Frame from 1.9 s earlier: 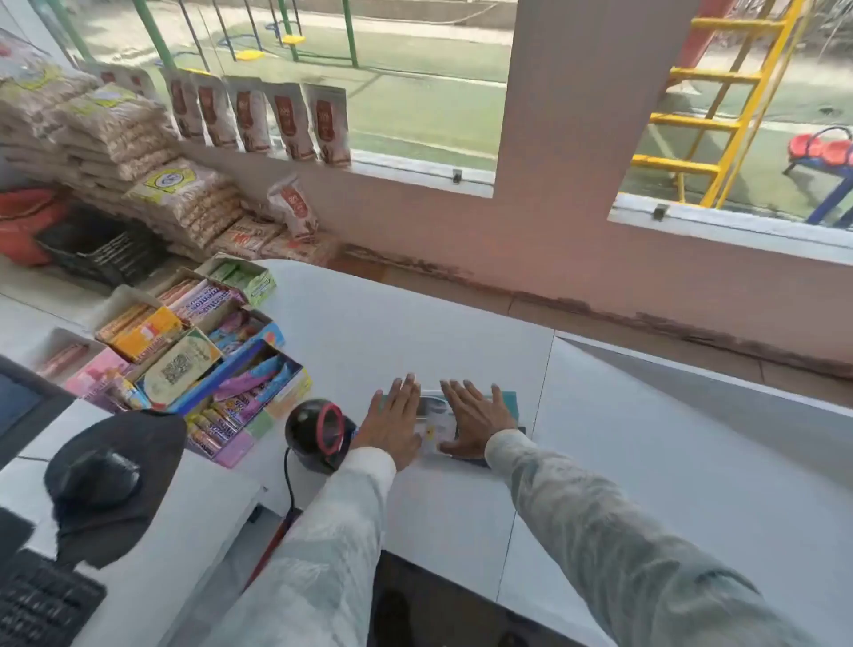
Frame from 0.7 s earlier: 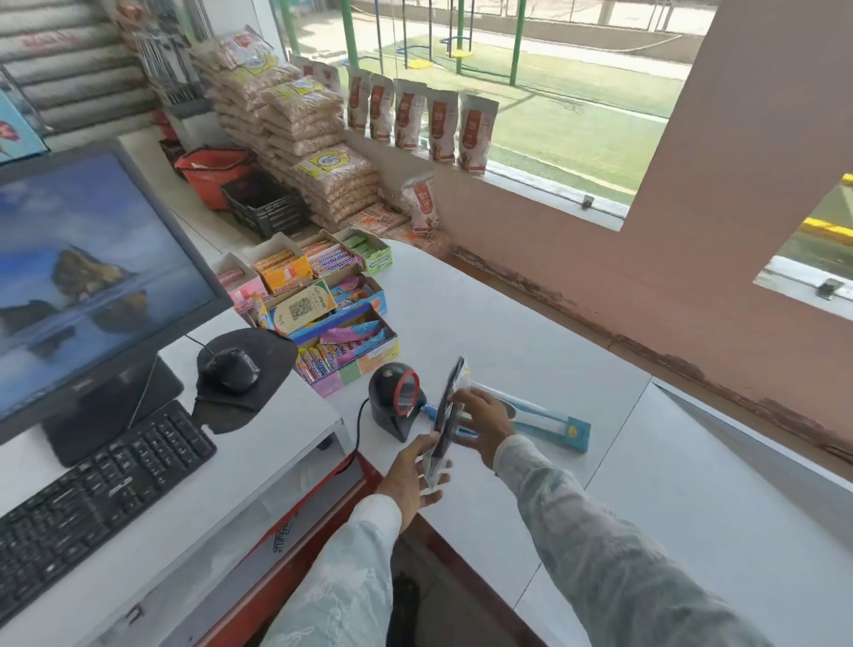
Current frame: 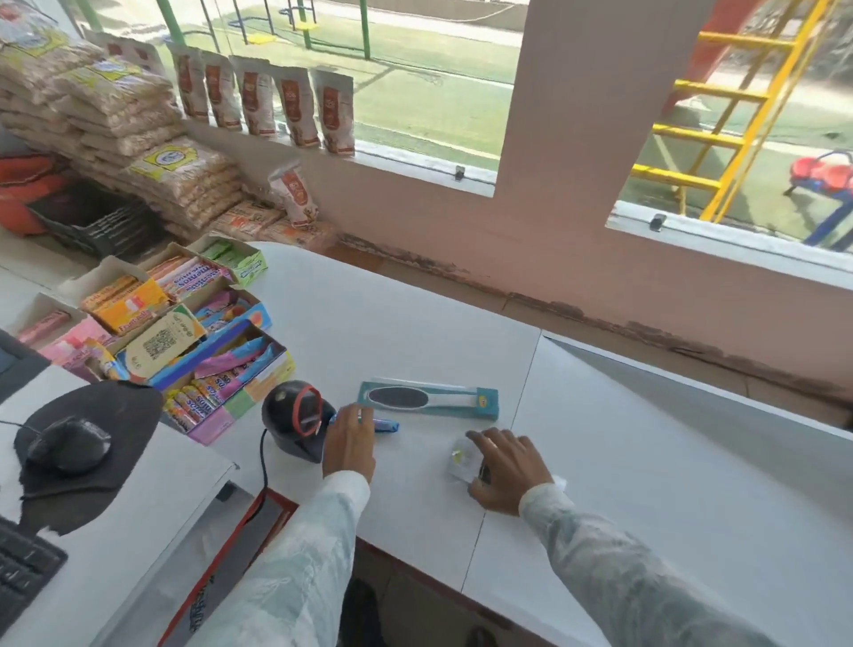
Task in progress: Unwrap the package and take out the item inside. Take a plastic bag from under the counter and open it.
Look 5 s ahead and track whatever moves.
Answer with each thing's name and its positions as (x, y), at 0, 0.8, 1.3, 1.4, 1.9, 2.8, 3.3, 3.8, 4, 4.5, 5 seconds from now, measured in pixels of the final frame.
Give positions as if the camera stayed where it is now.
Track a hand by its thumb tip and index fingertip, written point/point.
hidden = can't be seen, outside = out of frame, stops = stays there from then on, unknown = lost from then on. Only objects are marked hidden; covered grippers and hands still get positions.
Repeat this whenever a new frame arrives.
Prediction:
small blue packaged tool: (373, 426) (350, 433) (488, 435) (494, 441) hidden hidden (509, 434) stops
foot file in teal package: (428, 399) (428, 399) (428, 395) (427, 394) (424, 383) (428, 391) (514, 409) stops
left hand: (355, 446)/(363, 414) (349, 437)/(360, 432) (384, 408)/(393, 381) (393, 402)/(409, 371) (418, 383)/(435, 390) (398, 446)/(393, 441) (410, 453)/(408, 415) (300, 575)/(267, 539) outside outside outside
right hand: (473, 479)/(468, 436) (350, 424)/(353, 411) (489, 429)/(484, 424) (499, 438)/(491, 430) (460, 389)/(465, 395) (419, 377)/(425, 353) (504, 415)/(494, 385) (329, 535)/(312, 501) (254, 629)/(227, 602) outside outside

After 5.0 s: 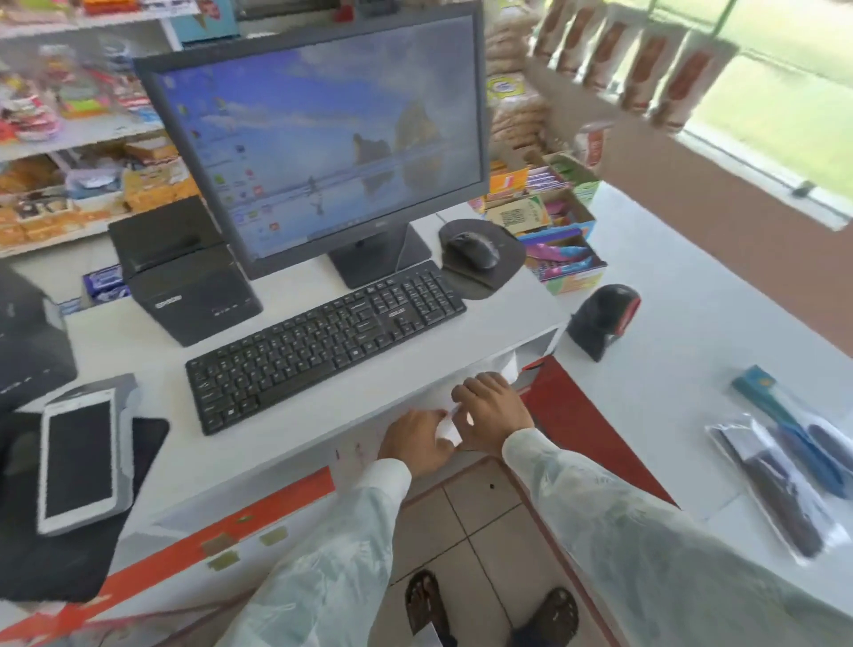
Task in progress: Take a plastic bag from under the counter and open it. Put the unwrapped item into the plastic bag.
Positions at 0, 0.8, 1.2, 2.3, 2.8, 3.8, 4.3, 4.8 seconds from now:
small blue packaged tool: (813, 460) (813, 460) (813, 460) (813, 460) hidden hidden (814, 452) (772, 339)
foot file in teal package: (802, 422) (802, 422) (802, 422) (802, 422) (822, 435) (796, 341) (804, 339) (804, 339)
white plastic bag with red logo: (450, 418) outside (804, 391) (823, 301) (758, 311) (748, 291) (739, 309) (740, 306)
left hand: (451, 436)/(451, 421) (790, 403)/(836, 408) outside outside (813, 271)/(822, 274) (818, 290)/(830, 294) (785, 311)/(791, 316) (784, 310)/(791, 314)
right hand: (476, 411)/(470, 397) outside outside (849, 361)/(827, 373) (799, 423)/(792, 390) (813, 323)/(805, 324) (839, 485)/(821, 449) (785, 357)/(777, 344)

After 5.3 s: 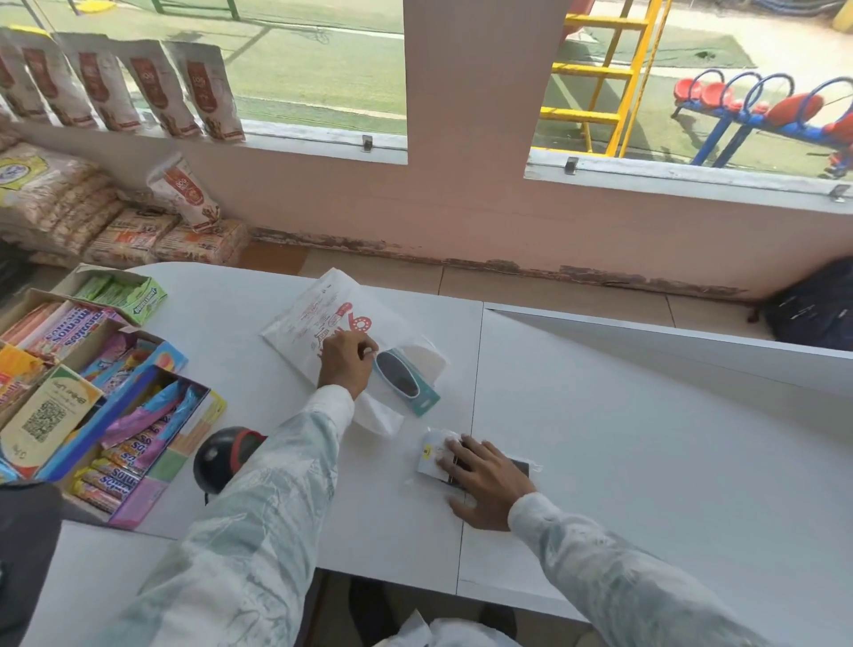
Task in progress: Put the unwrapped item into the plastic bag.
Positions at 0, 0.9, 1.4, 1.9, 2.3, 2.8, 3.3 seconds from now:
black comb in clear packet: (473, 467) (414, 406) (369, 361) hidden hidden hidden hidden
foot file in teal package: (391, 371) (391, 371) (391, 371) (391, 371) (406, 388) (383, 273) (574, 296)
white plastic bag with red logo: (349, 347) (343, 342) (330, 339) (354, 353) (365, 342) (389, 270) (581, 306)
left hand: (368, 352)/(374, 350) (364, 348)/(370, 345) (359, 342)/(364, 338) (392, 439)/(382, 432) (370, 413)/(367, 409) (285, 165)/(286, 153) (512, 213)/(519, 223)
right hand: (453, 494)/(447, 459) (408, 399)/(404, 395) (406, 350)/(423, 343) (457, 389)/(448, 365) (452, 350)/(440, 352) (453, 156)/(461, 165) (641, 239)/(644, 233)

